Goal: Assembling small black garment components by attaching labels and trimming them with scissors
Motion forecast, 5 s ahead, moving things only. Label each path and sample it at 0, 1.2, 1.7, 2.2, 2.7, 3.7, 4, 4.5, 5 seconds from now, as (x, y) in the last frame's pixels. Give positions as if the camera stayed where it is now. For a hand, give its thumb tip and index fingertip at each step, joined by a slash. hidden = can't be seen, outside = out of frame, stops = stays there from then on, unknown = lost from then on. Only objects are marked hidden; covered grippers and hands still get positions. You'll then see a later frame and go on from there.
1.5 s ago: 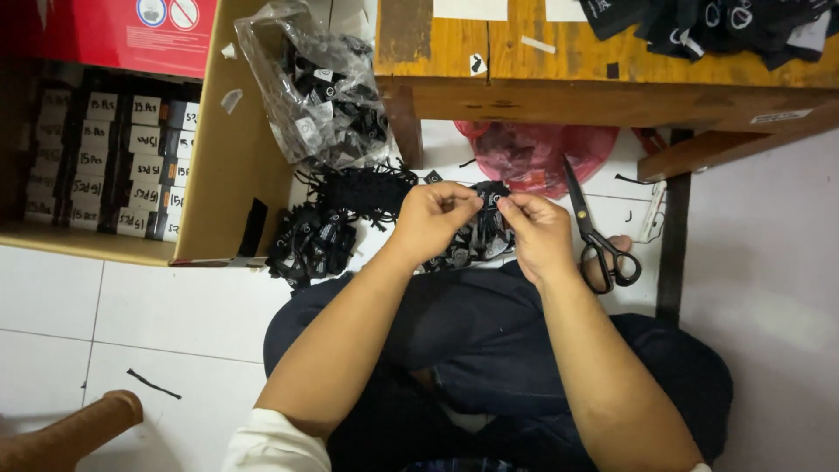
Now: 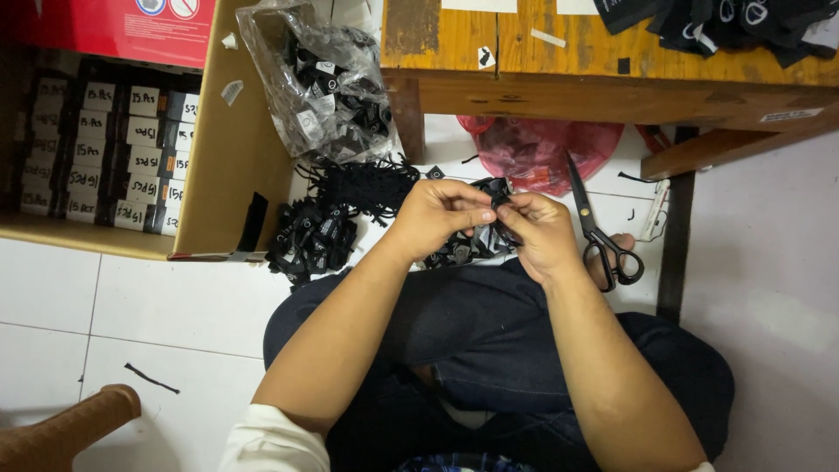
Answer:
stack of black fabric labels: (498, 207) (492, 202) (500, 207) (534, 211) (535, 211) (530, 210) (529, 204) (520, 202) (512, 203)
black fabric label: hidden hidden hidden hidden hidden hidden (464, 210) (468, 199) (477, 186)
left hand: (491, 220)/(489, 201) (480, 203)/(478, 192) (484, 203)/(484, 206) (431, 206)/(435, 206) (431, 208)/(432, 212) (444, 223)/(454, 220) (470, 217)/(473, 212) (458, 204)/(468, 202) (468, 193)/(467, 163)
right hand: (498, 210)/(504, 203) (492, 206)/(500, 197) (511, 201)/(512, 205) (538, 201)/(536, 214) (541, 203)/(541, 211) (531, 201)/(534, 206) (532, 196)/(536, 200) (524, 197)/(529, 200) (515, 196)/(521, 201)

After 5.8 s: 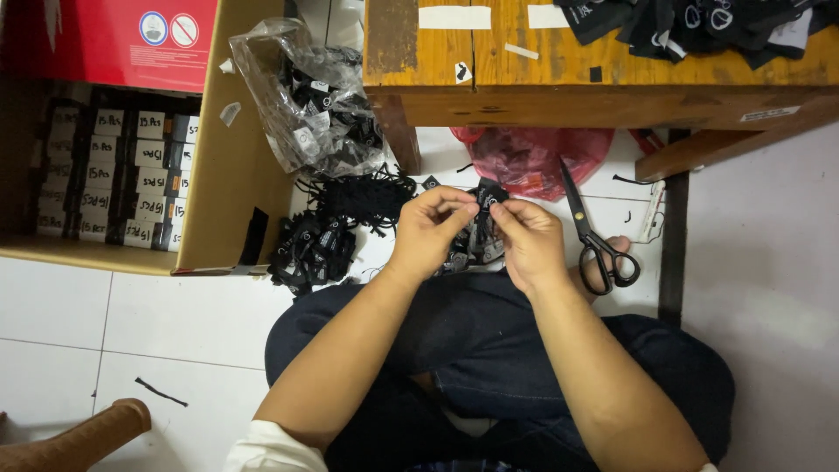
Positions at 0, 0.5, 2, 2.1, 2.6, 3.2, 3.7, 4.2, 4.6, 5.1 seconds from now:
stack of black fabric labels: (488, 208) (480, 213) (478, 218) (477, 218) (473, 222) (498, 225) (508, 246) (505, 250) (519, 226) (528, 205)
left hand: (475, 210)/(473, 199) (465, 213)/(468, 201) (459, 222)/(466, 226) (460, 225)/(466, 227) (464, 231)/(460, 232) (477, 243)/(477, 222) (474, 249)/(479, 240) (475, 240)/(472, 234) (433, 227)/(438, 221) (428, 225)/(437, 225)
right hand: (493, 205)/(497, 206) (484, 214)/(493, 199) (477, 221)/(488, 193) (477, 222)/(486, 199) (474, 225)/(481, 211) (502, 220)/(504, 207) (513, 239)/(514, 240) (511, 244)/(509, 245) (528, 217)/(517, 224) (539, 203)/(534, 200)

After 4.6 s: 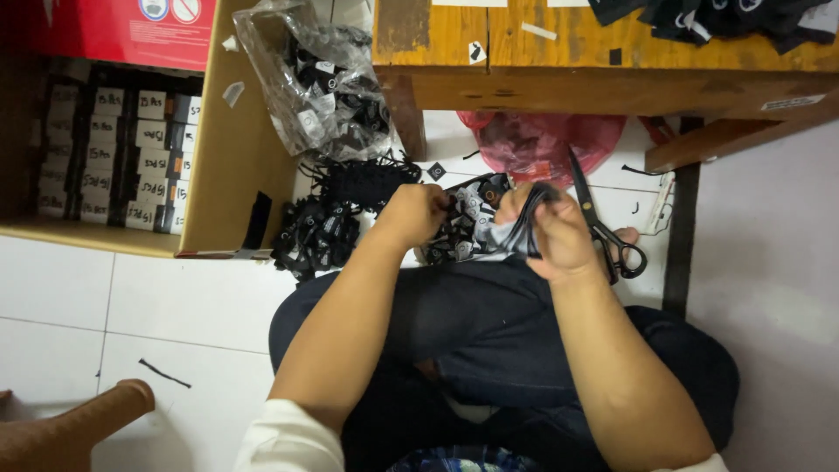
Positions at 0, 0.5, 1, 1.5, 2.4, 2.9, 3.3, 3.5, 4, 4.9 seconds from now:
stack of black fabric labels: (528, 214) (537, 193) (534, 194) (525, 192) (494, 206) stops
black fabric label: hidden hidden (455, 207) (454, 196) (468, 199) (469, 194) (476, 199) hidden hidden hidden
left hand: (438, 215)/(443, 209) (433, 213)/(441, 214) (451, 214)/(450, 211) (450, 200)/(449, 194) (470, 215)/(474, 189) (471, 213)/(474, 182) (474, 213)/(480, 188) (468, 202)/(478, 172) (467, 201)/(474, 197) (476, 215)/(476, 201)
right hand: (538, 204)/(526, 212) (548, 191)/(543, 188) (543, 188)/(542, 189) (532, 190)/(533, 187) (499, 201)/(504, 194) (492, 209)/(499, 200) (493, 206)/(500, 198) (494, 205)/(502, 198) (492, 207)/(500, 198) (488, 212)/(497, 196)

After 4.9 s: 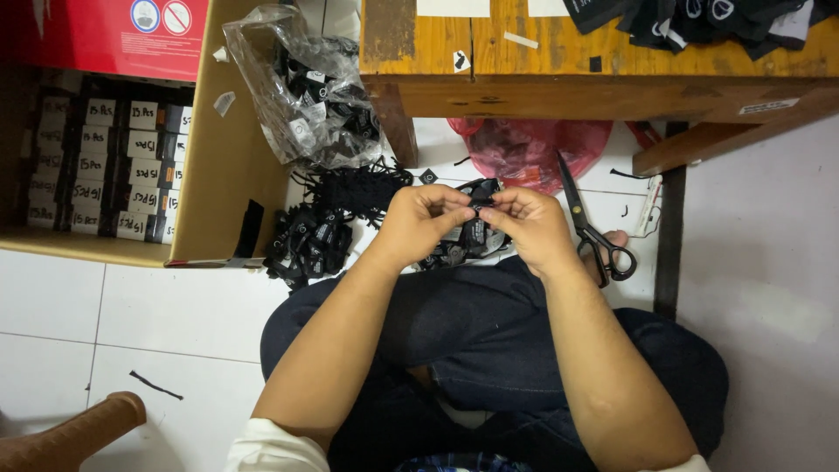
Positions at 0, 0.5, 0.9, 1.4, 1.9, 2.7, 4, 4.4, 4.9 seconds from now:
stack of black fabric labels: (481, 207) (480, 208) (488, 206) (495, 203) (509, 207) (489, 208) (478, 212) stops
left hand: (468, 218)/(467, 204) (469, 213)/(470, 199) (453, 200)/(462, 192) (444, 224)/(452, 222) (458, 201)/(465, 198) (470, 206)/(476, 174) (461, 210)/(468, 178) (422, 229)/(429, 228) (427, 228)/(432, 224)
right hand: (479, 215)/(488, 199) (475, 213)/(487, 201) (492, 196)/(505, 190) (501, 195)/(510, 190) (517, 197)/(520, 187) (496, 201)/(507, 195) (482, 212)/(491, 202) (487, 214)/(494, 200) (490, 214)/(496, 202)

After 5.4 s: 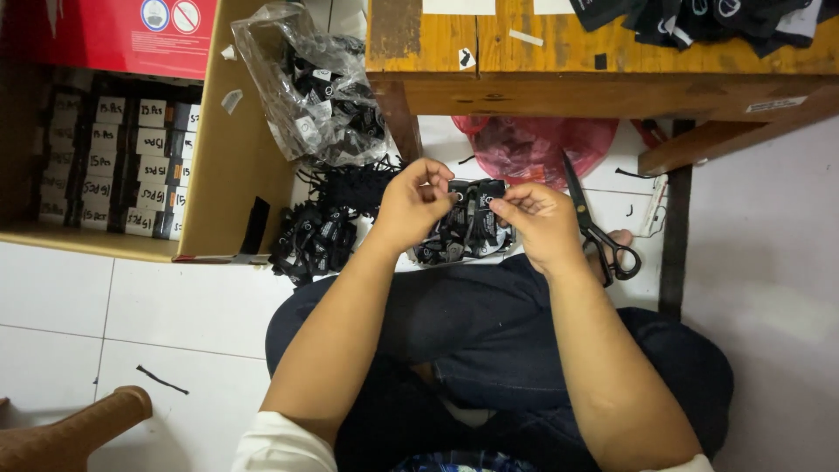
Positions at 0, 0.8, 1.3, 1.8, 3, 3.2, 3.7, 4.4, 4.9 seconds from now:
black fabric label: hidden hidden hidden (447, 219) (458, 202) (466, 202) (478, 198) hidden hidden
left hand: (451, 201)/(450, 181) (467, 206)/(472, 177) (435, 232)/(439, 229) (448, 235)/(449, 227) (451, 198)/(454, 196) (460, 208)/(461, 202) (471, 210)/(474, 190) stops
right hand: (492, 204)/(503, 196) (480, 213)/(487, 193) (491, 208)/(503, 199) (493, 205)/(507, 195) (489, 217)/(496, 208) (479, 221)/(486, 209) (491, 201)/(502, 190) (486, 206)/(497, 192) (489, 213)/(500, 202)

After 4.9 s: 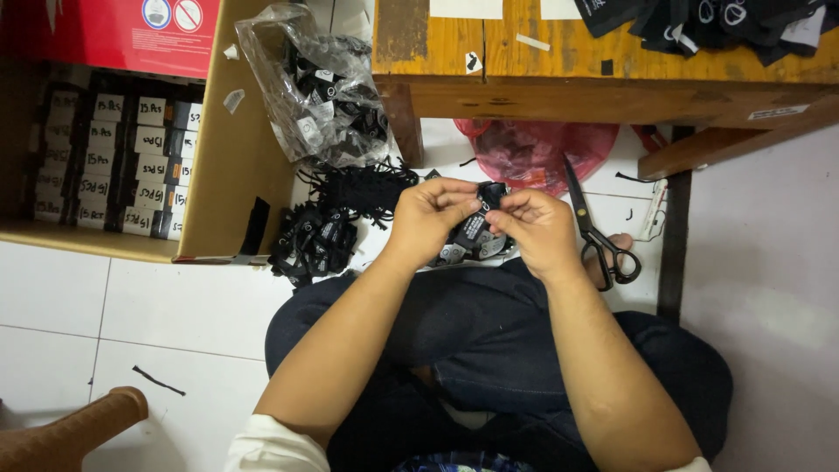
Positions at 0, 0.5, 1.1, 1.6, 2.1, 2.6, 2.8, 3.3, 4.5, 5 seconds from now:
stack of black fabric labels: (481, 214) (481, 214) (479, 208) (471, 205) (468, 210) (437, 205) (418, 191) (425, 197) (425, 211) (423, 214)
large black scissors: (590, 236) (590, 236) (590, 236) (591, 229) (589, 233) (581, 242) (589, 249) (530, 255) (520, 252) (519, 252)
left hand: (476, 207)/(472, 189) (476, 201)/(478, 184) (479, 208)/(475, 197) (471, 204)/(469, 192) (473, 205)/(471, 194) (436, 209)/(435, 198) (418, 198)/(415, 184) (426, 199)/(421, 181) (434, 209)/(432, 192) (434, 212)/(432, 197)
right hand: (490, 215)/(502, 204) (493, 206)/(503, 198) (492, 208)/(501, 197) (610, 244)/(626, 228) (607, 253)/(613, 247) (593, 297)/(598, 259) (581, 309)/(602, 267) (530, 293)/(552, 263) (527, 289)/(547, 259) (526, 287)/(546, 259)

